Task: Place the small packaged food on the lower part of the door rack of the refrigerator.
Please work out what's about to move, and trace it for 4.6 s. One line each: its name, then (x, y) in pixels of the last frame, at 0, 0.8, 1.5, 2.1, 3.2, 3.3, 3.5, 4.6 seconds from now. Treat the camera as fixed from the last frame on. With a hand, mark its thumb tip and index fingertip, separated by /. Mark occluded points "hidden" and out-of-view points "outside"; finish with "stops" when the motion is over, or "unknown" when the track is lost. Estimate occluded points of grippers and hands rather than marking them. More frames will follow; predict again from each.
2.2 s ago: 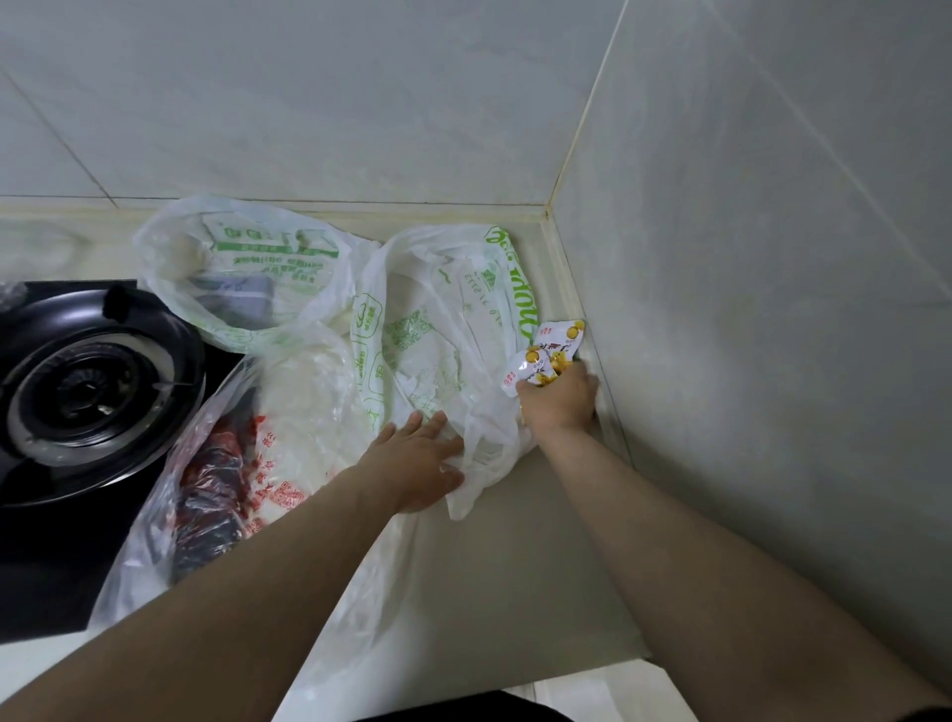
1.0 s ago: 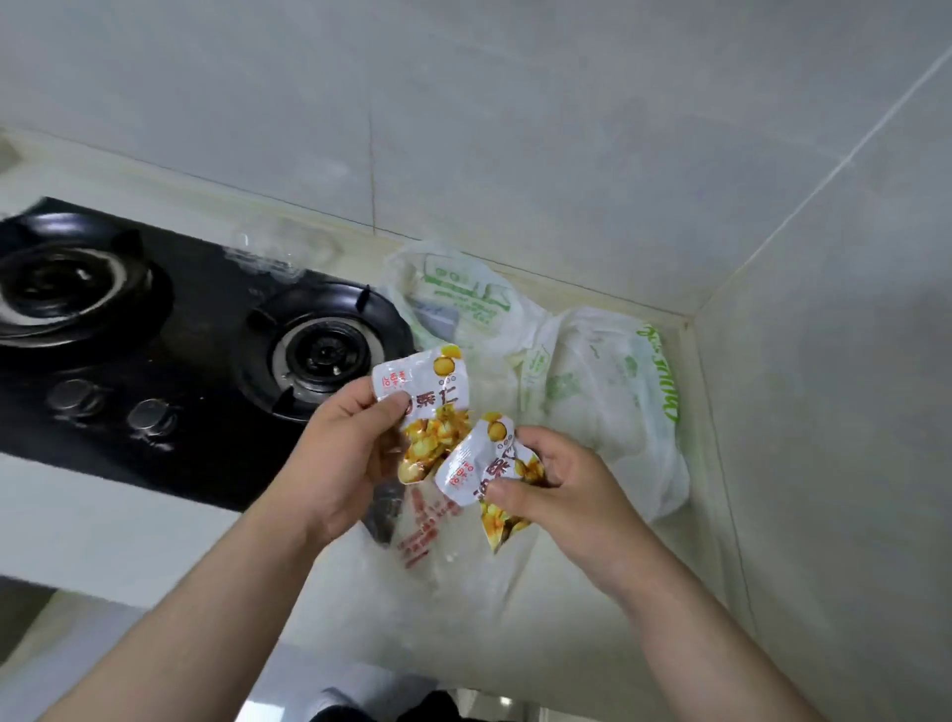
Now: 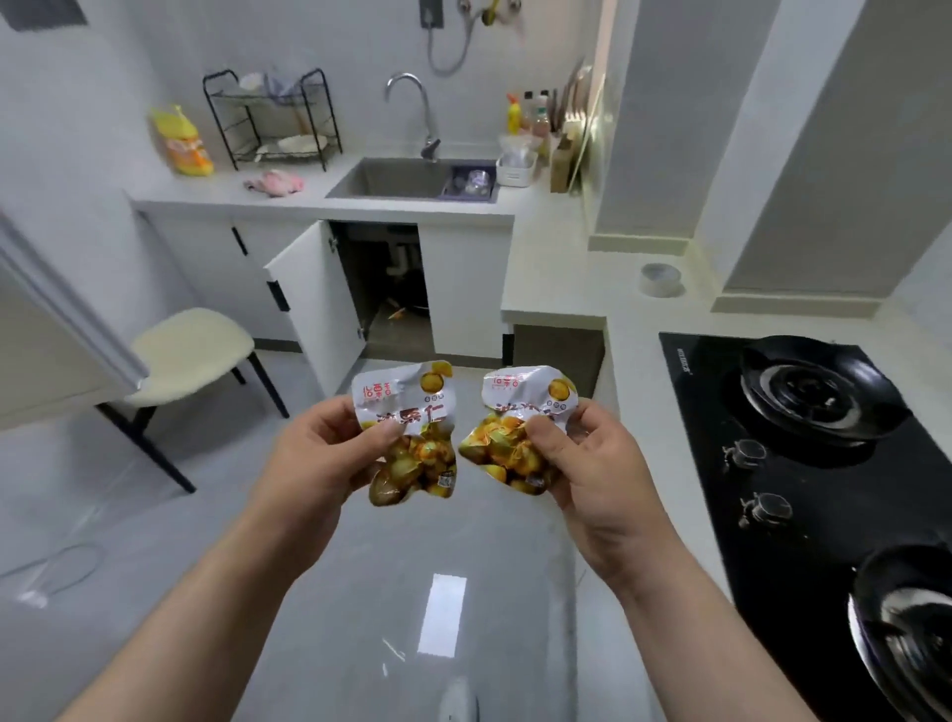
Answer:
small white and gold chestnut snack packet: (408, 430) outside outside outside outside outside outside hidden
small white and gold chestnut snack packet: (518, 427) (100, 384) outside outside outside outside outside outside
left hand: (400, 431)/(405, 405) outside outside outside outside outside outside outside
right hand: (528, 421)/(526, 399) (77, 393)/(74, 354) outside outside outside outside outside outside

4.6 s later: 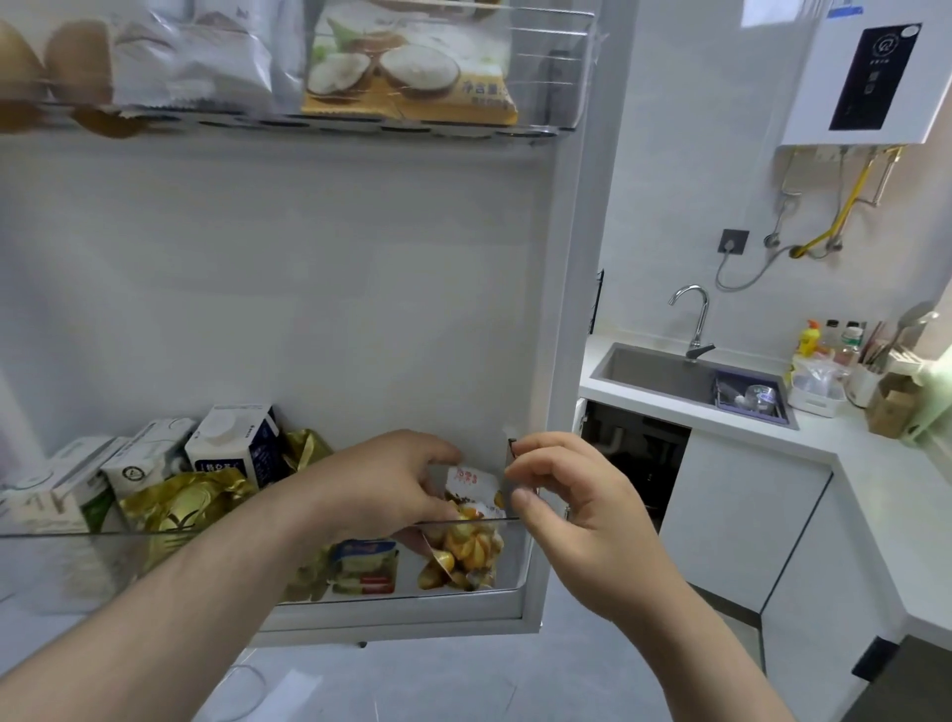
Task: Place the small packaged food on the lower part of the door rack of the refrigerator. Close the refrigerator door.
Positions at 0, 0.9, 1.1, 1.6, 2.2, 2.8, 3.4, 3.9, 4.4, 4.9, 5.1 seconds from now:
white refrigerator door: (297, 283) (297, 283) (297, 283) (297, 283) (297, 283) (316, 299) (255, 317) outside outside outside outside
left hand: (459, 514)/(459, 448) (438, 518)/(433, 528) (428, 528)/(421, 534) (446, 501)/(420, 519) (446, 511)/(424, 503) (443, 533)/(416, 495) outside/(310, 620) unknown
right hand: (512, 491)/(499, 483) (493, 525)/(491, 525) (494, 521)/(494, 523) (508, 501)/(509, 506) (516, 500)/(506, 504) (587, 287)/(559, 309) (736, 476)/(614, 496) unknown

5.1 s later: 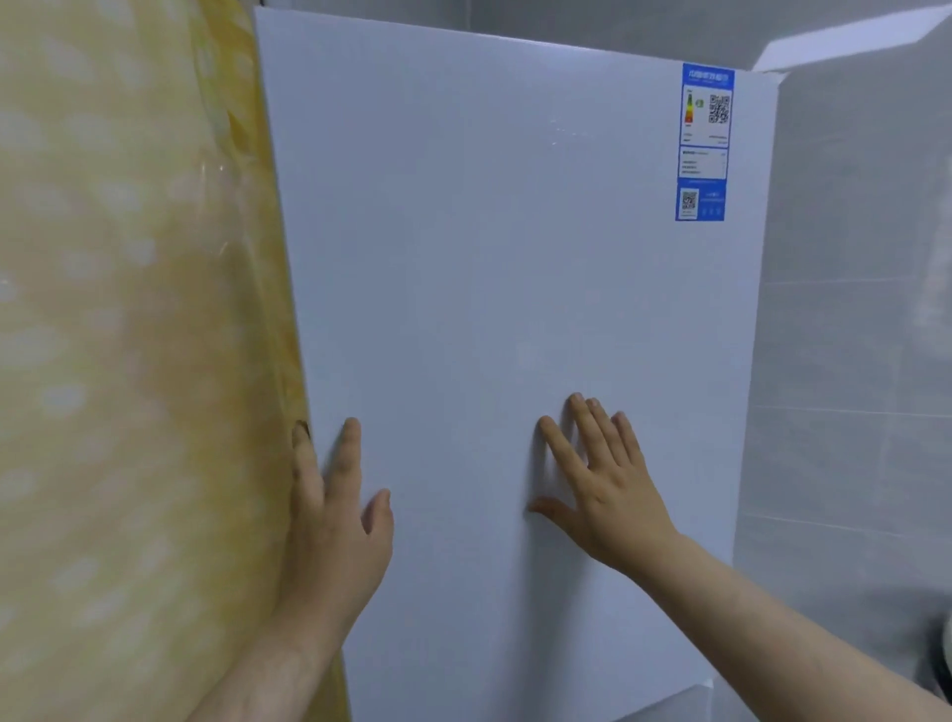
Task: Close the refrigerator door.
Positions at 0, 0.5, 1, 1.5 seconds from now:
white refrigerator door: (535, 387) (526, 385) (540, 385) (562, 387)
left hand: (380, 488)/(341, 418) (447, 456)/(415, 392) (454, 443)/(432, 383) (471, 449)/(439, 378)
right hand: (531, 495)/(552, 415) (559, 442)/(574, 385) (556, 428)/(559, 388) (563, 438)/(561, 391)

